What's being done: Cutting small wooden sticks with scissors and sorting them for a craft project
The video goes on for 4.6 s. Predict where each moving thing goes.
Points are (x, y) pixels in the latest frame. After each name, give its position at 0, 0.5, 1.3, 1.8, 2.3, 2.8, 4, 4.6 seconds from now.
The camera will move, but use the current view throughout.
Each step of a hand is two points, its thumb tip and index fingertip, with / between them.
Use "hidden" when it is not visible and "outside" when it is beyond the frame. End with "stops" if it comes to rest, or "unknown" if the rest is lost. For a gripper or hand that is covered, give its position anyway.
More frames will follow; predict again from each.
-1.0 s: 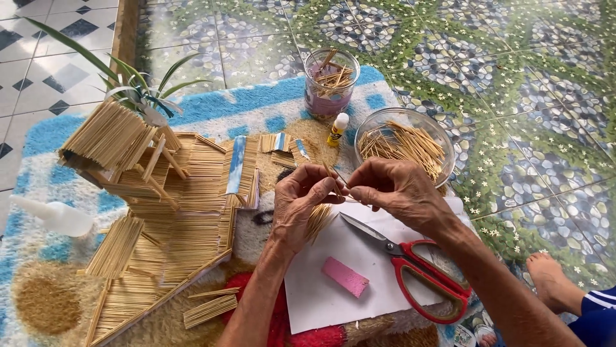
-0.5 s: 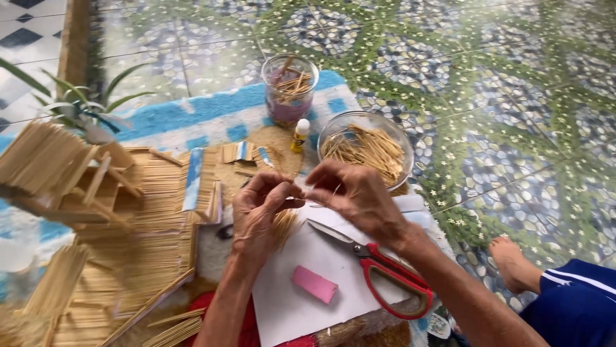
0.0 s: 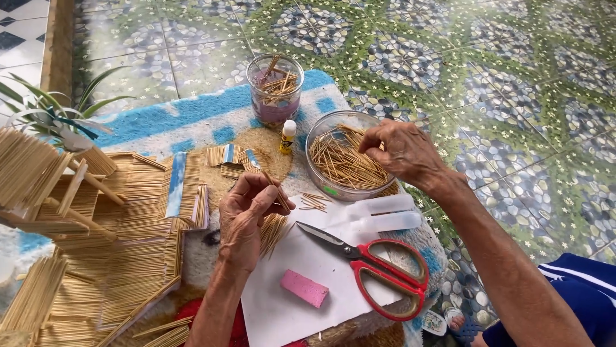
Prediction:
right hand: (368, 150)/(363, 154) (366, 145)/(361, 147) (367, 147)/(362, 154) (347, 145)/(349, 150) (358, 144)/(357, 145) (311, 70)/(307, 73) (322, 147)/(315, 146) (325, 139)/(326, 137)

